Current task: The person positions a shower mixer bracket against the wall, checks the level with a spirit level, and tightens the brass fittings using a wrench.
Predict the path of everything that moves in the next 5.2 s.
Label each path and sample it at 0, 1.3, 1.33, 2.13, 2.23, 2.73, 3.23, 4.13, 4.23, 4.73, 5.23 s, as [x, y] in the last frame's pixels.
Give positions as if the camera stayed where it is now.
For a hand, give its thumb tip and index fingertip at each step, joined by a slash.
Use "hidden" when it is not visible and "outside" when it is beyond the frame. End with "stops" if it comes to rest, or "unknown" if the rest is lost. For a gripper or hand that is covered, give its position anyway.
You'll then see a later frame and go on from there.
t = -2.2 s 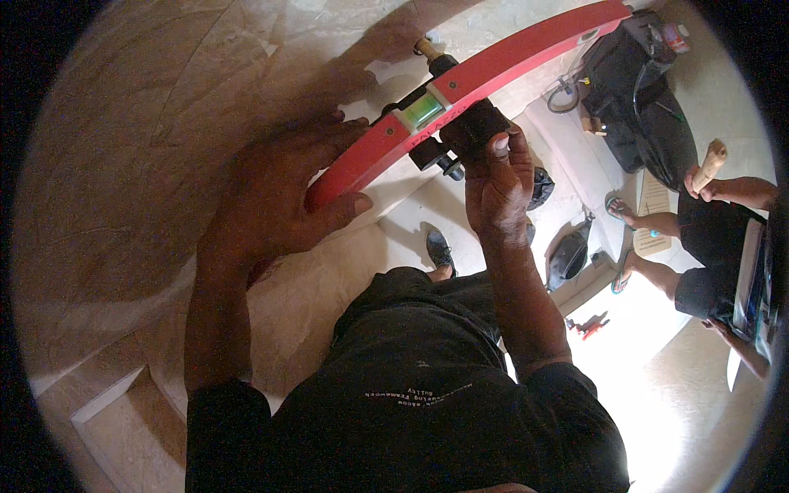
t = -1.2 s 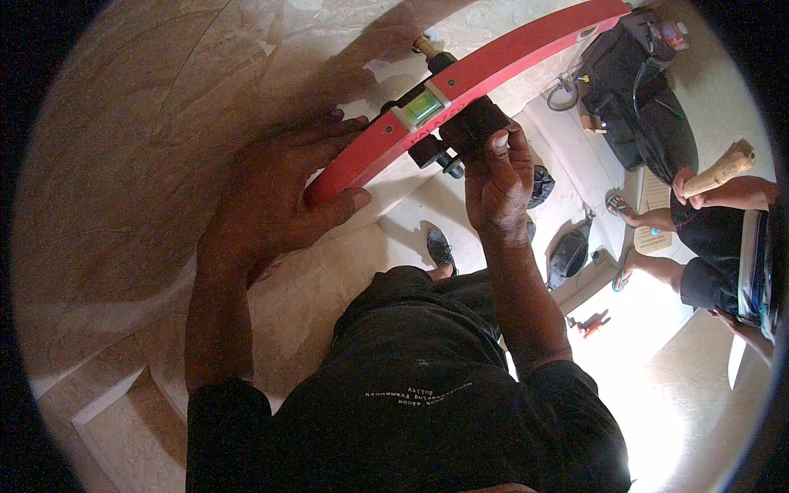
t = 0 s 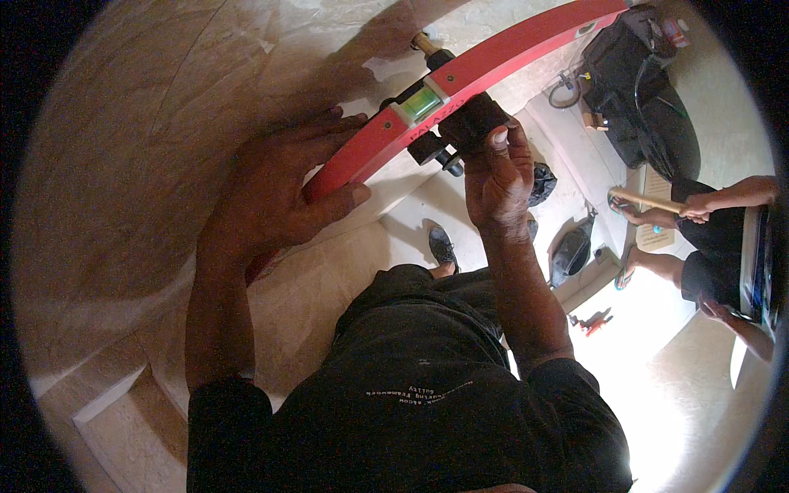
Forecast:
left hand: [364, 195]/[361, 137] [364, 211]/[359, 130] [365, 212]/[360, 130] [296, 154]/[309, 119] [347, 147]/[351, 113] [361, 140]/[353, 119] [340, 168]/[324, 142] [442, 176]/[431, 165] [444, 175]/[433, 161] [446, 268]/[434, 265] [523, 333]/[497, 317]
right hand: [507, 126]/[484, 104] [504, 121]/[481, 103] [504, 121]/[480, 102] [509, 121]/[486, 102] [513, 121]/[495, 103] [489, 120]/[468, 103] [503, 135]/[477, 106] [493, 122]/[469, 107] [494, 122]/[471, 106] [503, 119]/[480, 102] [500, 111]/[478, 92]

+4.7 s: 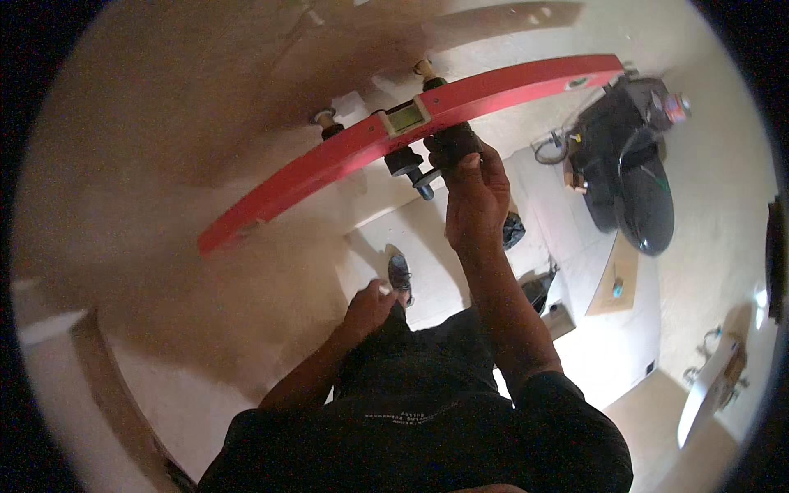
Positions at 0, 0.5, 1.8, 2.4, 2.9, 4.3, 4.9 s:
left hand: [395, 292]/[385, 287] [464, 370]/[440, 351] [455, 369]/[437, 351] [453, 369]/[436, 353] [452, 370]/[436, 354] [450, 374]/[434, 355] [412, 306]/[405, 297]

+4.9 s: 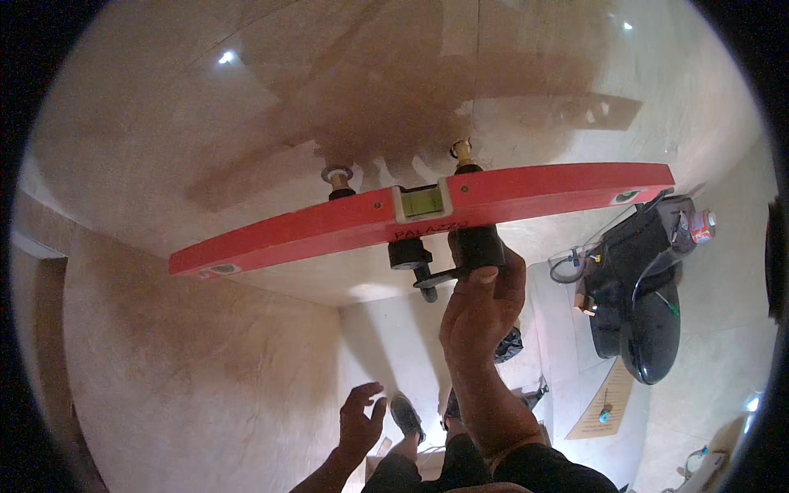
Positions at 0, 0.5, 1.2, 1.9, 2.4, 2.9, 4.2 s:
red spirit level: [423, 208] [423, 208] [427, 207] [439, 210] [553, 466] [506, 485] [568, 403]
left hand: [384, 400]/[380, 389] [336, 379]/[339, 375] [367, 257]/[374, 193] [360, 244]/[354, 184] [517, 470]/[537, 447] [476, 449]/[494, 433] [435, 435]/[440, 404]
right hand: [484, 263]/[490, 246] [472, 271]/[477, 244] [476, 267]/[474, 246] [522, 307]/[553, 273] [540, 470]/[586, 446] [480, 490]/[509, 487] [565, 398]/[572, 406]

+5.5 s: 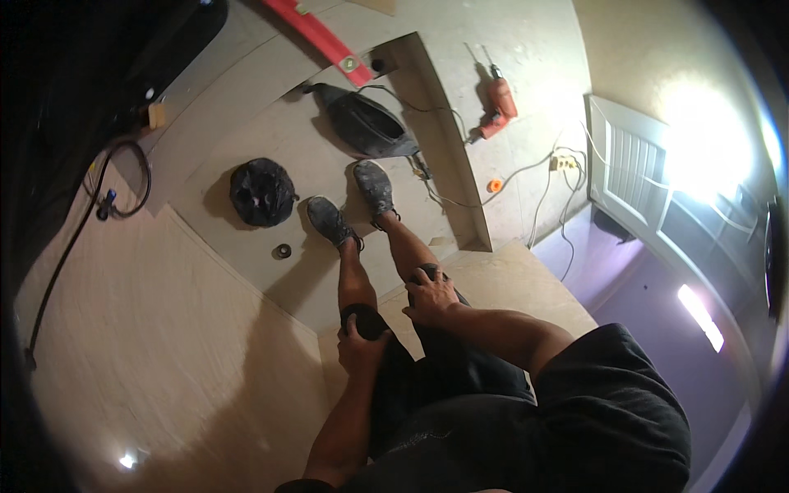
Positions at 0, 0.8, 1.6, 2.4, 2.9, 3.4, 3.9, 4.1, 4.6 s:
right hand: [407, 310]/[409, 285] [412, 301]/[416, 282] [413, 299]/[418, 283] stops

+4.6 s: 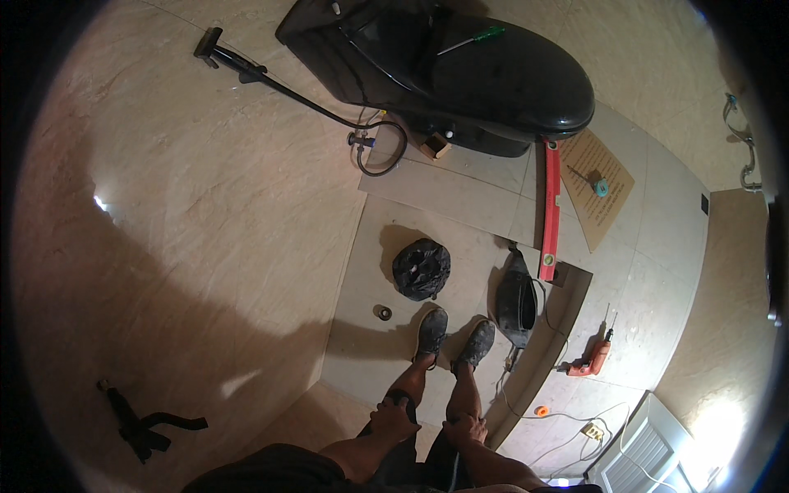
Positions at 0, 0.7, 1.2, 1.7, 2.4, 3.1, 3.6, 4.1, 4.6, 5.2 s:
left hand: [418, 426]/[402, 401] [419, 426]/[402, 401] [419, 427]/[402, 402] [419, 427]/[403, 400] [421, 424]/[405, 397] [403, 411]/[400, 410] [282, 422]/[290, 425] [198, 431]/[209, 427] [174, 435]/[182, 429] [175, 437]/[183, 433]
right hand: [446, 426]/[456, 419] [446, 426]/[456, 422] [447, 426]/[458, 419] [447, 426]/[459, 419] [450, 424]/[461, 417] [551, 348]/[550, 343] [570, 290]/[567, 283] [508, 380]/[509, 371] [509, 406]/[510, 395] [495, 414]/[498, 405]

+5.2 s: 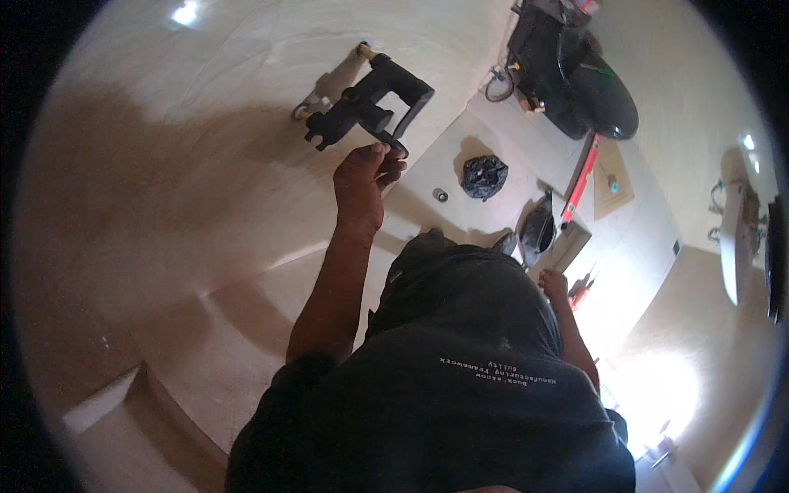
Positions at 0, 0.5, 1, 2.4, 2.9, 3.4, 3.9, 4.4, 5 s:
left hand: [376, 149]/[384, 151] [411, 174]/[415, 178] [447, 161]/[449, 167] [458, 175]/[456, 181] [460, 174]/[460, 181] [447, 155]/[449, 159] [450, 153]/[452, 155] [457, 147]/[457, 149] [412, 110]/[393, 104]

